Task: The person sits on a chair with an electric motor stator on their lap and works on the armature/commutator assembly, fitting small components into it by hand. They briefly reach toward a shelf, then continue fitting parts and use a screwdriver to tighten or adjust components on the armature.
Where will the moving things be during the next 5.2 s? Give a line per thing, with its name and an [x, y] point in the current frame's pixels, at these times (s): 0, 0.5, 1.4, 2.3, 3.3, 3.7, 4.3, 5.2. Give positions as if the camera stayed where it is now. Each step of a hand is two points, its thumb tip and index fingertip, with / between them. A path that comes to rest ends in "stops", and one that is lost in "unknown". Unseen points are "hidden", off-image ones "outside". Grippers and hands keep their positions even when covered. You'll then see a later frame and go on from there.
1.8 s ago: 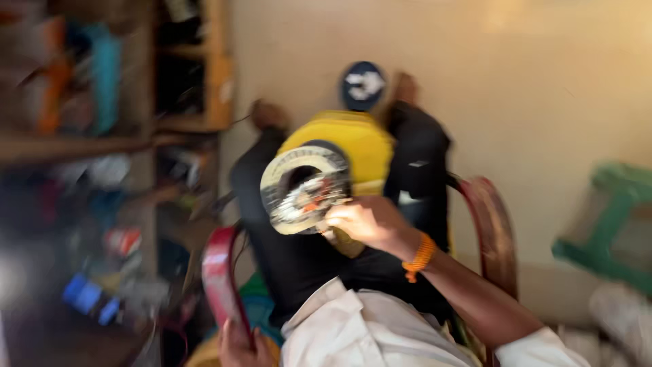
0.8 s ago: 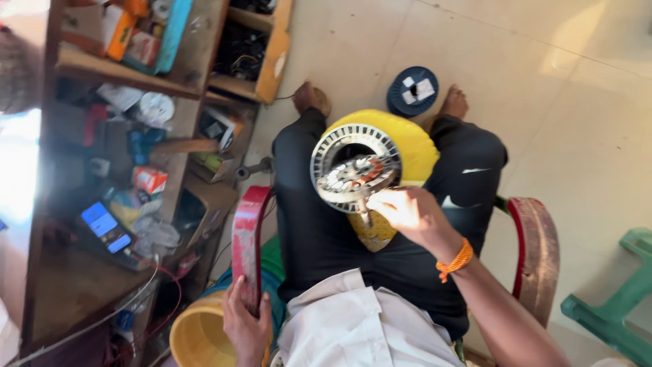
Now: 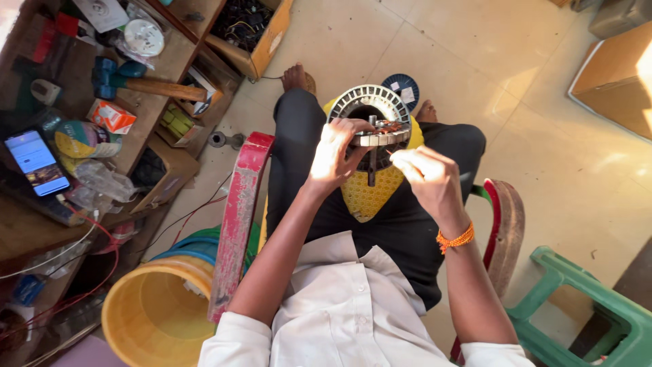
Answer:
metal motor armature with shaft and copper coils: [375, 136] [384, 140] [390, 142] [407, 140] [412, 147] [417, 147] stops
left hand: [371, 148]/[369, 127] [384, 145]/[378, 130] [393, 133]/[403, 100] [409, 150]/[402, 132] [412, 139]/[415, 129] [422, 161]/[424, 134] [425, 154]/[422, 133] [416, 155]/[420, 130]
right hand: [402, 166]/[398, 161] [407, 138]/[407, 135] [401, 142]/[407, 140] [442, 144]/[442, 144] [415, 159]/[420, 159] [432, 175]/[435, 176] [444, 117]/[446, 117] [416, 176]/[417, 177]

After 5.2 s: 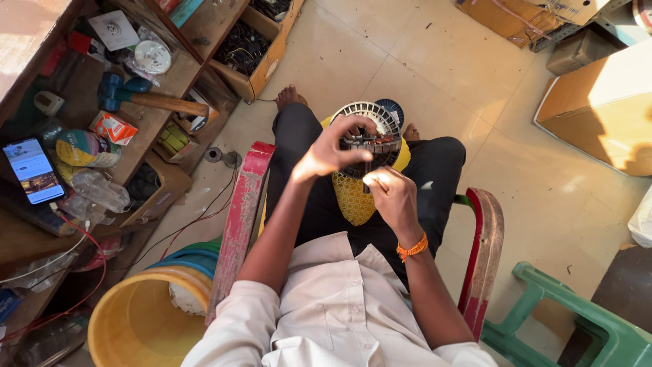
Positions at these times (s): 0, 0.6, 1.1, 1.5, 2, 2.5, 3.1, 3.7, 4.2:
left hand: [367, 156]/[370, 132] [372, 157]/[373, 140] [367, 143]/[368, 110] [371, 138]/[376, 128] [367, 141]/[366, 135] [368, 137]/[365, 133] [347, 113]/[345, 97] [332, 137]/[323, 122] [361, 163]/[362, 144]
right hand: [370, 178]/[371, 178] [392, 147]/[395, 146] [377, 117]/[379, 115] [374, 146]/[376, 145] [375, 157]/[380, 156] [373, 161]/[371, 156] [372, 180]/[362, 165] [372, 180]/[362, 165] [390, 177]/[388, 172]

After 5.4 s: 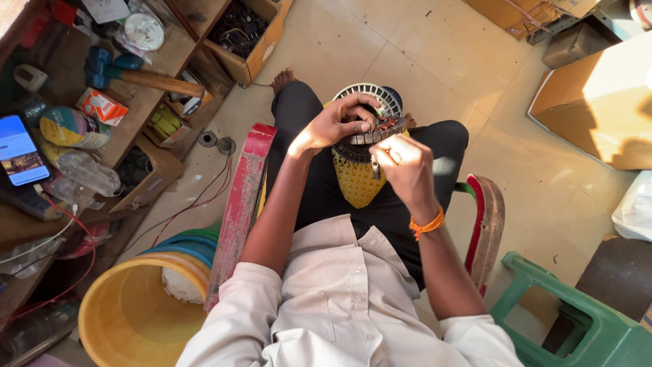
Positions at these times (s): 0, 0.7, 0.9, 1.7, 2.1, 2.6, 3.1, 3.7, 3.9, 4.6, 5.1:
metal motor armature with shaft and copper coils: [376, 134] [376, 135] [375, 137] [381, 142] [380, 134] [382, 141] [383, 141] [382, 140] [378, 141] [385, 147] [381, 146]
left hand: [370, 125]/[379, 106] [378, 145]/[379, 126] [378, 144]/[378, 127] [382, 153]/[384, 134] [380, 122]/[376, 78] [379, 135]/[386, 125] [389, 154]/[389, 132] [382, 144]/[376, 111] [372, 120]/[364, 87] [382, 163]/[384, 131] [381, 153]/[381, 136]
right hand: [375, 150]/[379, 149] [408, 148]/[410, 145] [396, 129]/[396, 128] [386, 111]/[390, 108] [385, 105]/[390, 101] [380, 153]/[384, 154] [405, 168]/[408, 168] [393, 112]/[395, 110] [383, 115]/[385, 112] [382, 170]/[385, 171] [406, 166]/[408, 164]

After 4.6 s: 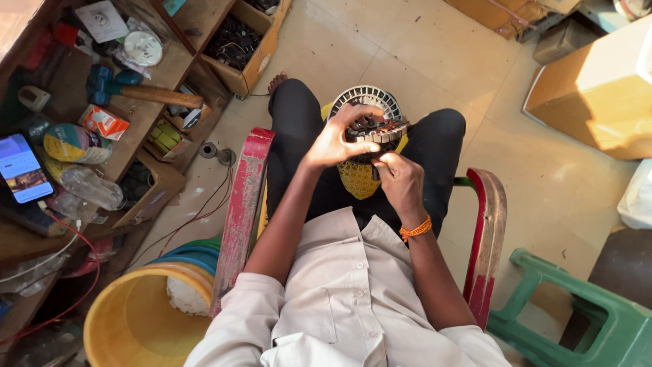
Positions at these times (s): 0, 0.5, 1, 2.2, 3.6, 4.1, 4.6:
left hand: [376, 149]/[376, 116] [375, 140]/[373, 122] [377, 143]/[374, 124] [372, 132]/[373, 119] [362, 123]/[353, 90] [377, 137]/[379, 118] [385, 152]/[385, 131]
right hand: [377, 158]/[380, 159] [401, 151]/[403, 149] [399, 135]/[403, 132] [377, 141]/[384, 140] [373, 115]/[381, 113] [380, 164]/[389, 165] [412, 163]/[415, 163]

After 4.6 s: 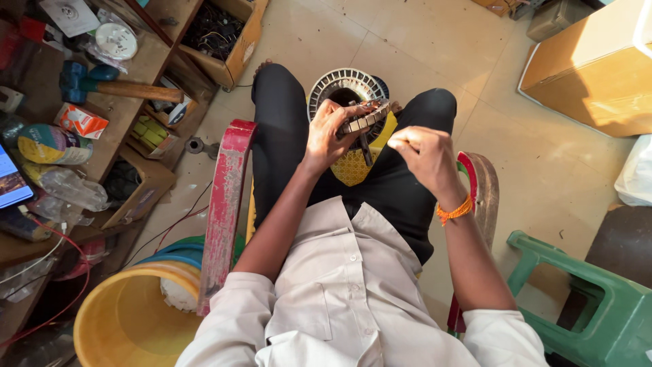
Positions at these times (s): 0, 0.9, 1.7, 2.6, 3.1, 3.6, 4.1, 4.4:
left hand: [366, 130]/[364, 108] [359, 126]/[346, 89] [366, 132]/[363, 103] [360, 126]/[349, 86] [359, 116]/[355, 82] [376, 138]/[370, 105] [367, 132]/[368, 112] [359, 126]/[346, 74]
right hand: [393, 141]/[397, 140] [358, 86]/[364, 86] [365, 152]/[369, 150] [364, 92]/[371, 92] [367, 121]/[374, 119] [383, 148]/[386, 149] [387, 114]/[392, 116] [365, 90]/[367, 90]

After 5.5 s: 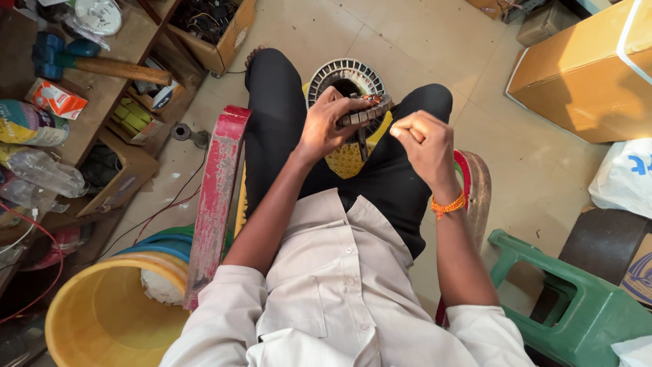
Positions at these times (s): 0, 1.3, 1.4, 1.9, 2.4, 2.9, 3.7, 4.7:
metal motor armature with shaft and copper coils: [364, 111] [363, 111] [363, 109] [360, 116] [352, 117] [351, 114] stops
left hand: [364, 123]/[367, 100] [356, 103]/[356, 82] [354, 106]/[355, 88] [357, 127]/[357, 104] [353, 128]/[358, 102] [351, 101]/[343, 53] [347, 106]/[346, 92] [361, 128]/[357, 92]
right hand: [397, 128]/[400, 129] [366, 136]/[375, 136] [362, 144]/[370, 144] [379, 141]/[382, 141] [371, 99]/[379, 101] [356, 95]/[364, 90] [350, 140]/[355, 140] [366, 84]/[371, 83]

